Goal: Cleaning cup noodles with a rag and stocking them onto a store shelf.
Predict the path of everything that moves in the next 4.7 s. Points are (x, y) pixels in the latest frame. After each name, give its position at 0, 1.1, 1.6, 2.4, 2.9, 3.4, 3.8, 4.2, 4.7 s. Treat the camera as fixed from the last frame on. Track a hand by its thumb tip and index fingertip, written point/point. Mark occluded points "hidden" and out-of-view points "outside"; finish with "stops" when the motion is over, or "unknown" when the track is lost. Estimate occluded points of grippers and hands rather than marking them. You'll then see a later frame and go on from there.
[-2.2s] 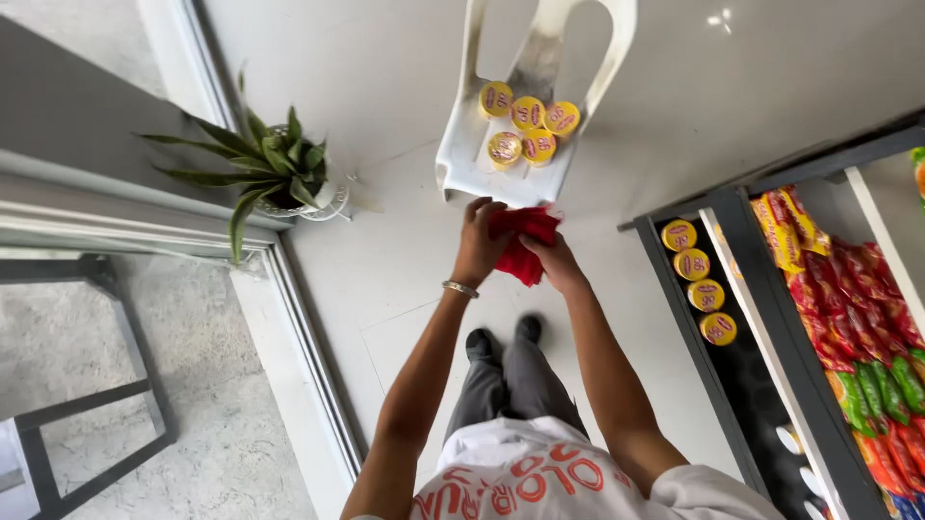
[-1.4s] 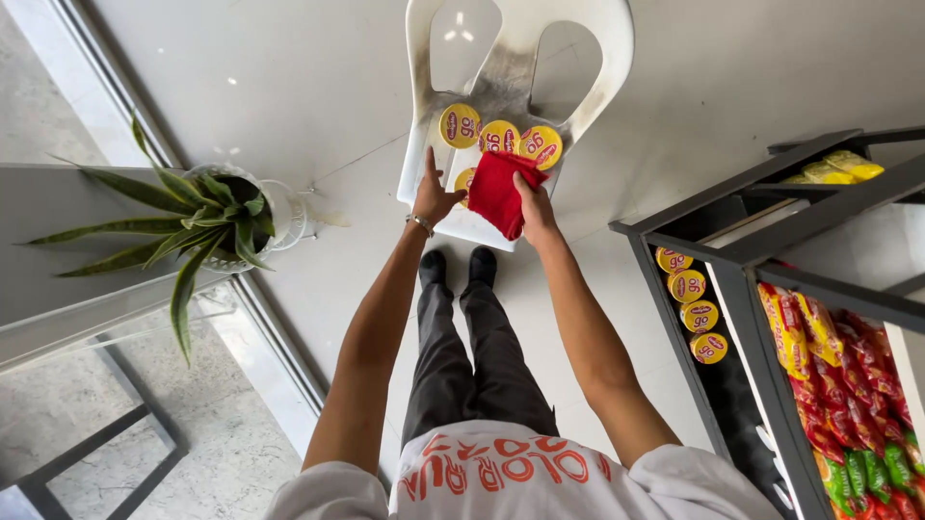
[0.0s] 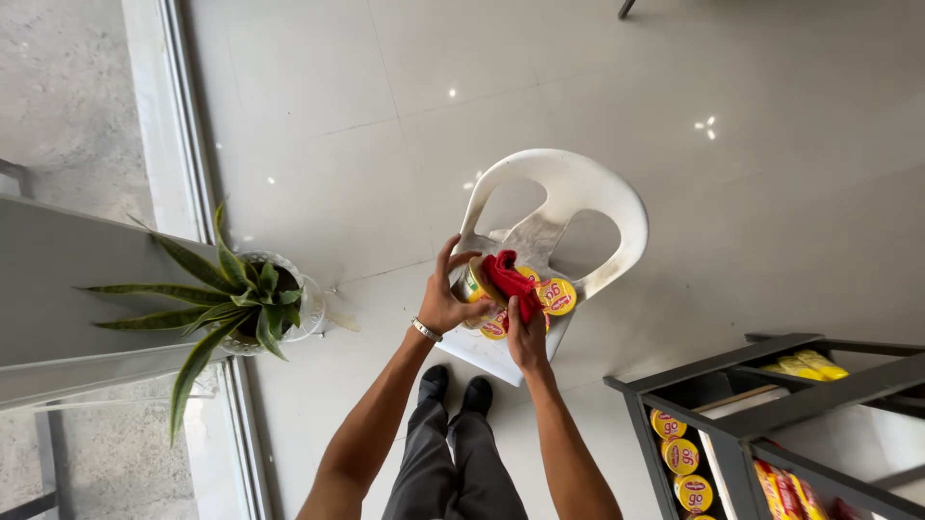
red rag: (512, 283) (488, 398) (312, 424) (361, 387) (341, 418) (429, 492) (549, 427) outside outside
yellow noodle cup: (477, 285) (446, 332) (322, 324) (332, 386) (331, 370) (393, 422) (436, 508) outside outside
left hand: (497, 309)/(456, 235) (480, 388)/(395, 282) (352, 408)/(239, 288) (375, 450)/(237, 333) (393, 421)/(205, 346) (424, 503)/(322, 371) outside/(422, 461) outside outside
right hand: (509, 298)/(505, 287) (463, 438)/(487, 417) (274, 476)/(294, 424) (336, 432)/(374, 384) (335, 459)/(350, 406) outside/(412, 518) (585, 498)/(550, 447) outside outside

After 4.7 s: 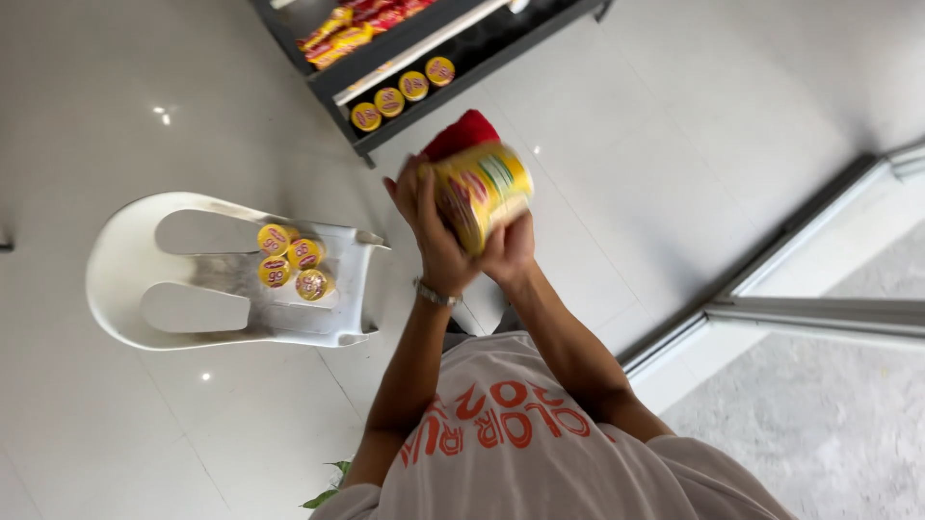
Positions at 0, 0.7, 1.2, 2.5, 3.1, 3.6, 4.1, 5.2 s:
red rag: (462, 137) (557, 90) (542, 131) (510, 114) (498, 148) (459, 200) (386, 197) (750, 20)
yellow noodle cup: (480, 194) (580, 133) (521, 138) (524, 160) (493, 151) (396, 190) (359, 243) outside
left hand: (509, 225)/(431, 166) (600, 159)/(548, 99) (553, 146)/(488, 120) (532, 181)/(482, 135) (516, 169)/(444, 137) (444, 194)/(344, 200) (407, 253)/(350, 205) outside
right hand: (519, 174)/(481, 170) (596, 83)/(553, 100) (567, 113)/(517, 128) (549, 106)/(506, 127) (526, 123)/(484, 146) (482, 189)/(448, 194) (396, 211)/(389, 225) outside/(719, 4)

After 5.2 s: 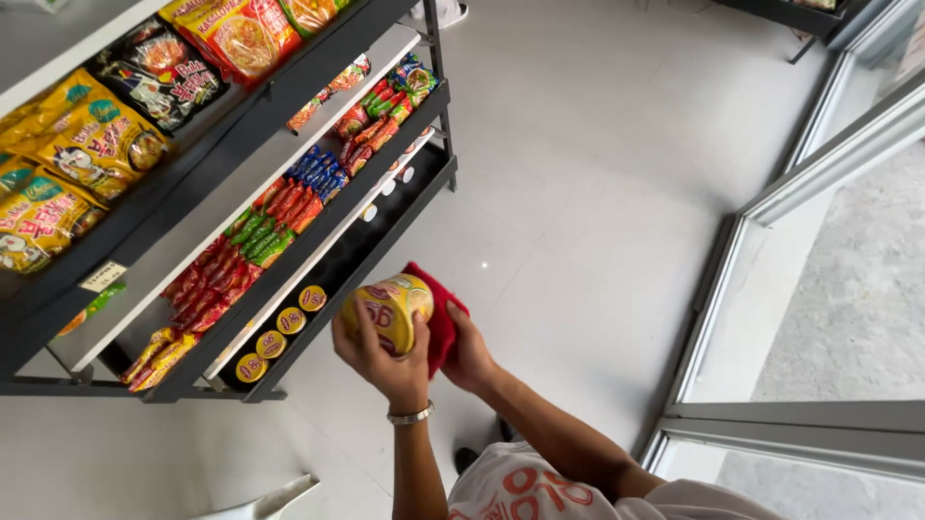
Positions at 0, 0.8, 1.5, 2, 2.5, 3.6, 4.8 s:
red rag: (438, 312) (397, 328) (354, 352) (326, 363) (315, 406) outside (321, 389)
yellow noodle cup: (387, 313) (361, 339) (308, 368) (301, 399) (301, 462) hidden (222, 424)
left hand: (426, 311)/(361, 298) (406, 358)/(280, 341) (382, 379)/(270, 371) (377, 381)/(262, 394) (381, 433)/(265, 447) outside (308, 405)/(208, 449)
right hand: (448, 291)/(412, 302) (411, 369)/(391, 312) (356, 392)/(366, 383) (336, 389)/(327, 379) (324, 438)/(329, 423) outside (313, 385)/(274, 381)

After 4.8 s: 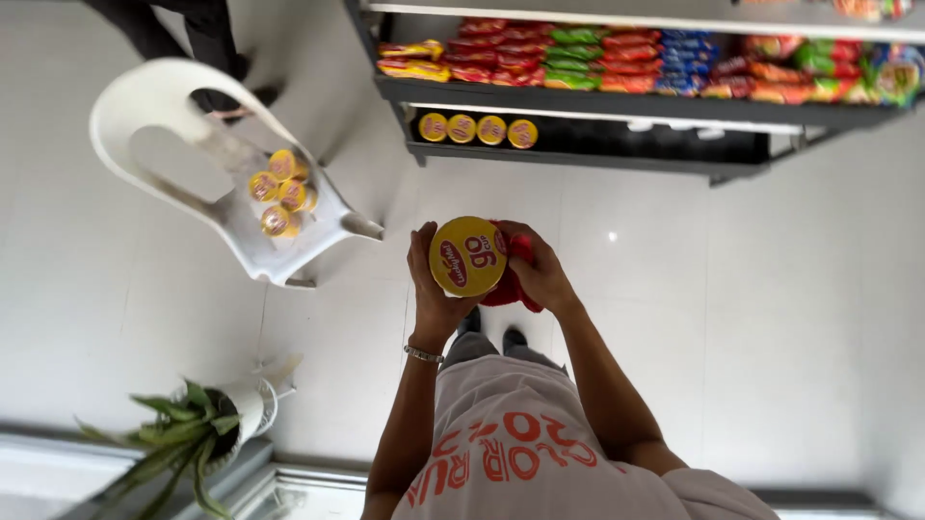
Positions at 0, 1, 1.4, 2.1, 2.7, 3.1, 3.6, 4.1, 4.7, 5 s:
red rag: (513, 277) (566, 178) (555, 178) (568, 157) (564, 156) (561, 176) (562, 201) (428, 264) (322, 287) (262, 281)
yellow noodle cup: (468, 257) (547, 151) (541, 155) (559, 136) stops
left hand: (497, 281)/(419, 230) (530, 143)/(532, 134) (526, 148)/(524, 147) (549, 155)/(551, 136) (542, 170)/(546, 145) (560, 152)/(546, 147) (549, 175)/(549, 159) (397, 272)/(398, 236) (252, 279)/(270, 272) (217, 286)/(203, 272)
right hand: (512, 266)/(493, 228) (566, 151)/(572, 156) (555, 155)/(559, 163) (572, 138)/(577, 138) (565, 148)/(567, 139) (561, 166)/(565, 166) (597, 162)/(586, 184) (440, 264)/(445, 238) (352, 257)/(343, 255) (258, 270)/(275, 254)

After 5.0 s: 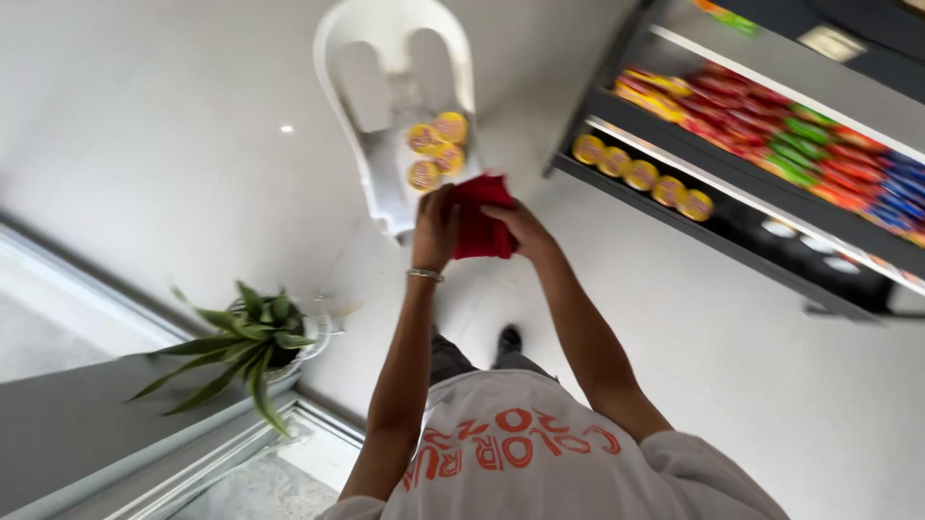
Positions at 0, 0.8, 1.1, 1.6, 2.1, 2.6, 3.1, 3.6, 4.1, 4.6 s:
red rag: (480, 218) (456, 182) (453, 187) (446, 180) (457, 140) (540, 240) (700, 346) (790, 364) outside outside
yellow noodle cup: (423, 175) (423, 175) (420, 177) (421, 177) (443, 170) (512, 241) (668, 315) (761, 366) (871, 427) outside
left hand: (454, 207)/(447, 188) (422, 194)/(396, 161) (425, 192)/(412, 168) (425, 194)/(417, 171) (453, 195)/(425, 132) (525, 266)/(527, 198) (676, 367)/(671, 282) (732, 377)/(727, 302) (866, 469)/(910, 386) outside
right hand: (478, 206)/(482, 197) (452, 167)/(462, 175) (450, 172)/(457, 180) (442, 166)/(449, 176) (448, 153)/(454, 136) (510, 254)/(525, 247) (668, 366)/(674, 345) (738, 375)/(756, 355) (914, 451)/outside outside

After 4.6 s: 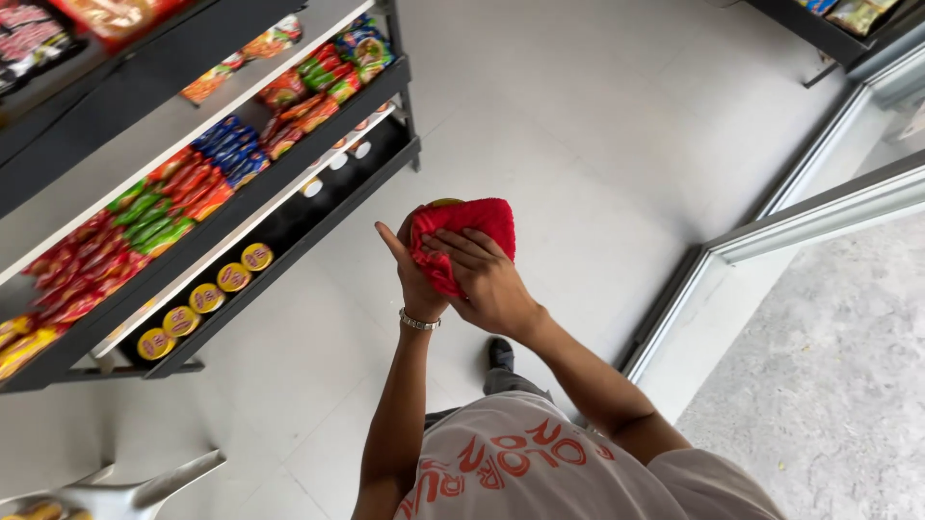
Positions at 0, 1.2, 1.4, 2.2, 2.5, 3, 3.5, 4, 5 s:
red rag: (465, 241) (547, 107) (541, 107) (511, 74) (514, 88) (512, 42) (508, 70) (487, 87) (466, 96)
yellow noodle cup: (438, 224) (546, 102) (520, 99) (518, 109) (484, 90) (493, 69) (492, 94) (491, 116) (461, 127)
left hand: (396, 240)/(407, 212) (580, 128)/(480, 108) (554, 106)/(469, 109) (548, 144)/(440, 108) (516, 114)/(408, 111) (505, 68)/(450, 37) (495, 89)/(421, 73) (523, 143)/(465, 121) (495, 148)/(455, 133)
right hand: (435, 282)/(438, 260) (565, 86)/(525, 116) (559, 87)/(521, 105) (526, 68)/(511, 82) (533, 90)/(508, 91) (506, 71)/(484, 57) (500, 108)/(478, 89) (503, 74)/(486, 94) (472, 77)/(462, 108)

